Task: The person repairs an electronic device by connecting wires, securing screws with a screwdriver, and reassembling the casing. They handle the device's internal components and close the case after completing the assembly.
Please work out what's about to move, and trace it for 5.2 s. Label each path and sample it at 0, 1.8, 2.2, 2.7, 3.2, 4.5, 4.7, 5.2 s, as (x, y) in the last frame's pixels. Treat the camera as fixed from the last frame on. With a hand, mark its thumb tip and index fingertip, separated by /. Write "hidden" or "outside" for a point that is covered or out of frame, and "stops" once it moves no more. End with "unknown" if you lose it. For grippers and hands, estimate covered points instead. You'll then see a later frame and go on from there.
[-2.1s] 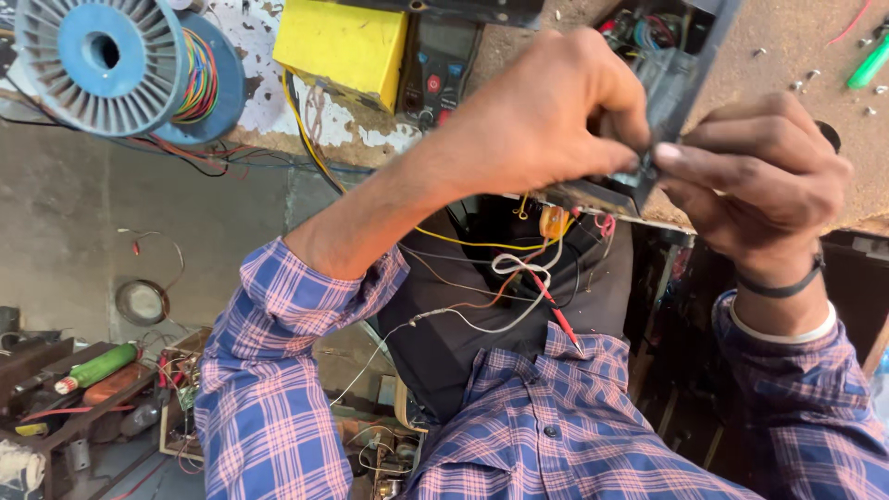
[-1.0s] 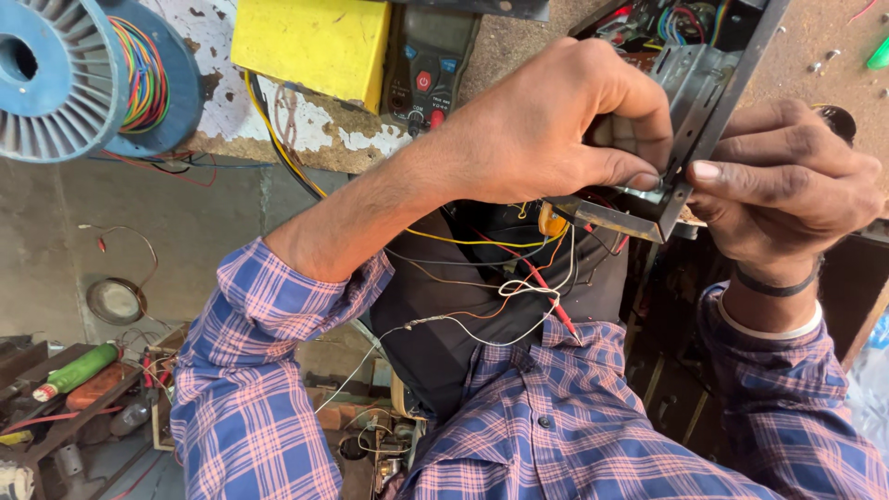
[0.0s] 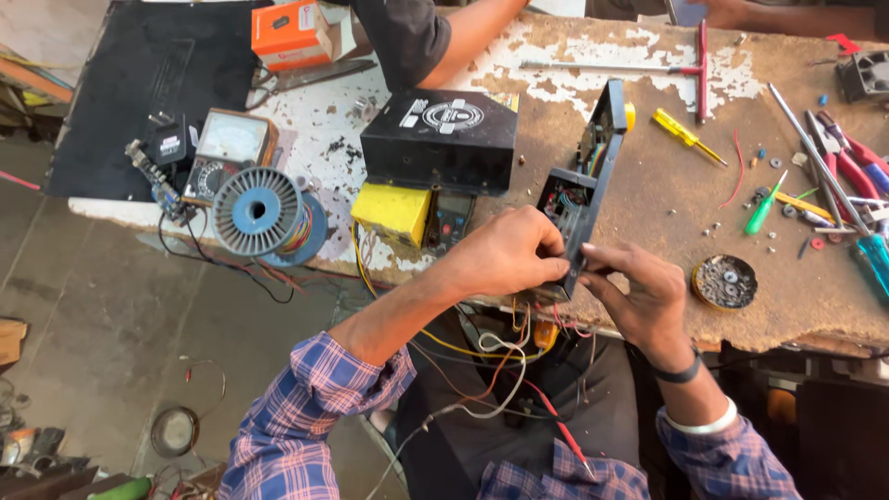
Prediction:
black metal device chassis with wires: (583, 187) (594, 227) (599, 237) (601, 236) (602, 238) (592, 241) stops
long screwdriver with blue handle: (838, 190) (760, 306) (743, 306) (727, 301) (729, 303) (718, 315) (720, 318) (711, 326)
left hand: (565, 271)/(555, 264) (590, 268)/(569, 267) (590, 274)/(570, 271) (592, 274)/(573, 273) (594, 274)/(577, 273) (570, 270)/(561, 284) (570, 272)/(562, 279) (572, 284)/(571, 279)
right hand: (581, 277)/(589, 243) (860, 367)/(838, 362) (855, 351)/(828, 347) (849, 355)/(823, 343) (849, 352)/(821, 339) (839, 347)/(824, 345) (838, 355)/(827, 352) (823, 369)/(833, 339)

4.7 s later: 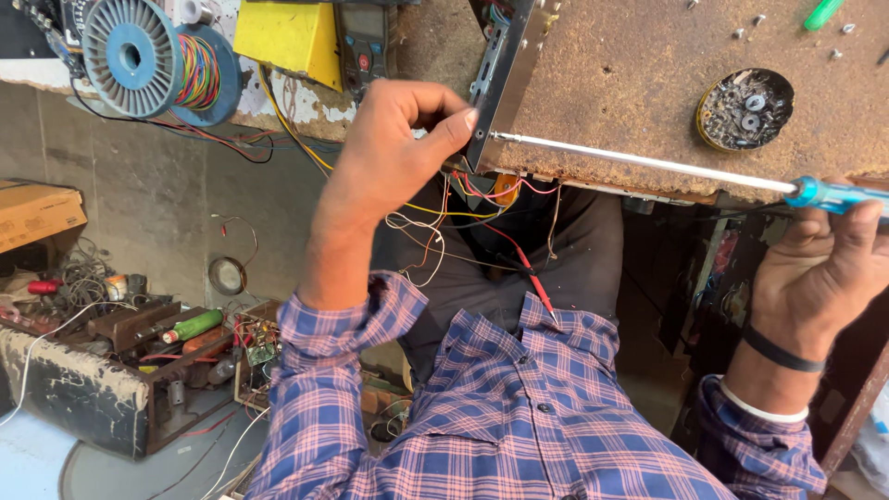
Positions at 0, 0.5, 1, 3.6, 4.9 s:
long screwdriver with blue handle: (708, 172) (693, 182) (716, 192) hidden (759, 145)
left hand: (476, 118)/(473, 129) (480, 136)/(485, 127) (477, 147)/(478, 140) (491, 138)/(492, 134) (490, 138)/(493, 133)
right hand: (865, 215)/(854, 211) (832, 235)/(868, 195) (886, 258)/(867, 244) unknown

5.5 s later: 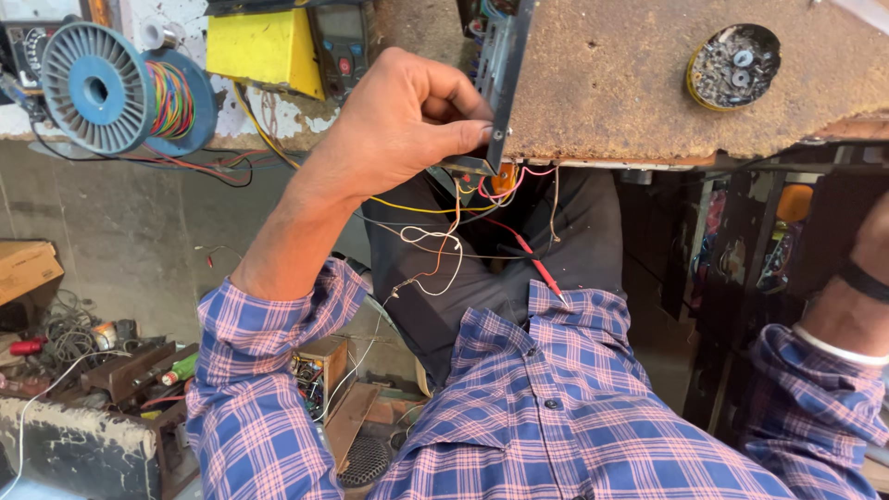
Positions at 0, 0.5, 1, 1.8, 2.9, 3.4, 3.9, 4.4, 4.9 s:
black metal device chassis with wires: (503, 69) (503, 57) (497, 45) (492, 87) (489, 88) (491, 80) (491, 71) (494, 69) (503, 36)
long screwdriver with blue handle: (864, 11) (875, 100) (885, 185) (722, 139) (694, 164) (723, 113) (726, 128) (730, 144) (734, 162)
right hand: outside outside outside (882, 176)/(843, 166) (849, 196)/(821, 188) (883, 127)/(854, 125) unknown

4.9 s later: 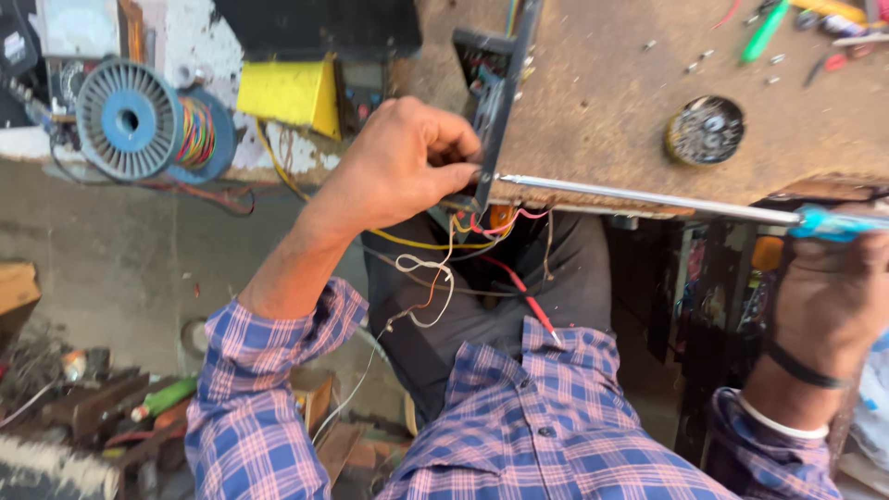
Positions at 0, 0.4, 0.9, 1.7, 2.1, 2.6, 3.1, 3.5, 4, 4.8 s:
black metal device chassis with wires: (497, 94) (506, 50) (513, 57) (511, 48) (506, 51) (505, 49) (504, 50) (505, 49) (508, 57) (513, 55)
long screwdriver with blue handle: (708, 206) (738, 204) (726, 202) (722, 205) (720, 207) (724, 213) (725, 214) (723, 215) (722, 212) (731, 211)
left hand: (472, 172)/(470, 164) (474, 169)/(474, 164) (476, 173)/(474, 165) (475, 162)/(473, 159) (469, 163)/(467, 159) (473, 166)/(469, 163) (464, 159)/(462, 158) stops
right hand: (877, 244)/(843, 227) outside outside outside outside outside (867, 274)/outside outside outside outside

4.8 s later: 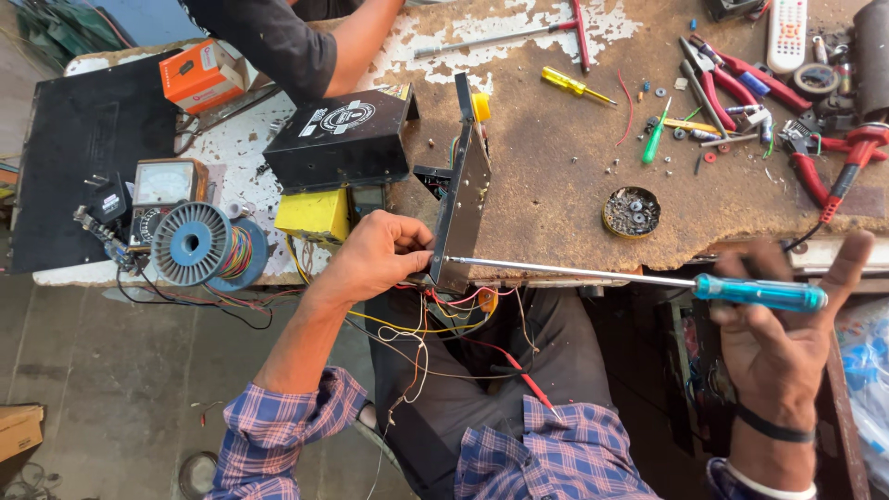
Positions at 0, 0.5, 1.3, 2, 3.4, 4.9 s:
long screwdriver with blue handle: (639, 278) (628, 283) (623, 297) (610, 297) stops
left hand: (432, 257)/(436, 257) (429, 259)/(433, 259) (424, 261)/(429, 263) (411, 260)/(420, 259) (421, 261)/(423, 263) (423, 265)/(428, 265)
right hand: (763, 308)/(837, 249) (755, 305)/(818, 254) (741, 331)/(747, 310) (718, 346)/(721, 317) (713, 338)/(700, 299) (714, 345)/(713, 303)

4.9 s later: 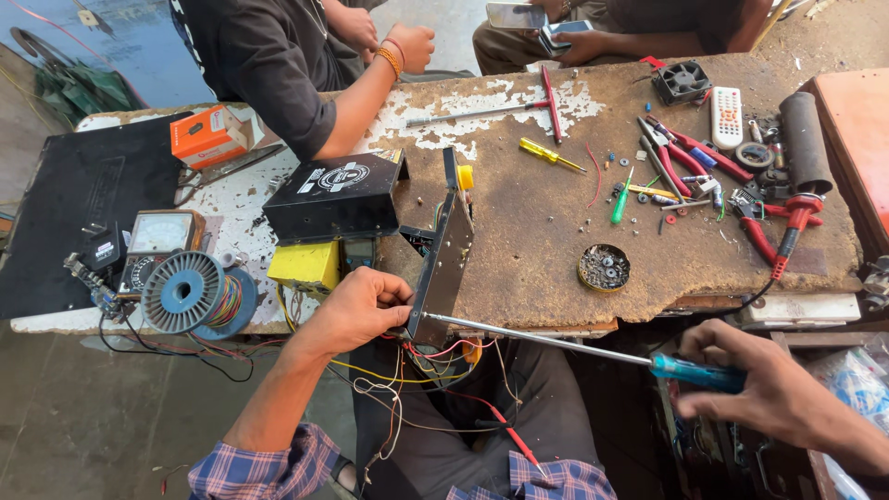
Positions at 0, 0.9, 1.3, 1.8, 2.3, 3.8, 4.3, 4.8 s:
black metal device chassis with wires: (442, 250) (441, 252) (438, 251) (435, 249) (441, 254) (438, 267) stops
long screwdriver with blue handle: (589, 349) (588, 343) (589, 343) (581, 347) (584, 354) (562, 366) (586, 377) (587, 364)
left hand: (415, 312)/(419, 313) (413, 313)/(416, 313) (411, 312)/(414, 314) (406, 311)/(411, 313) (403, 322)/(412, 318) (389, 323)/(388, 318) unknown
right hand: (684, 393)/(680, 354) (683, 382)/(676, 347) (681, 376)/(678, 353) (676, 388)/(663, 355) (676, 396)/(664, 351) (669, 417)/(661, 381) (681, 407)/(660, 387) (683, 403)/(682, 366)

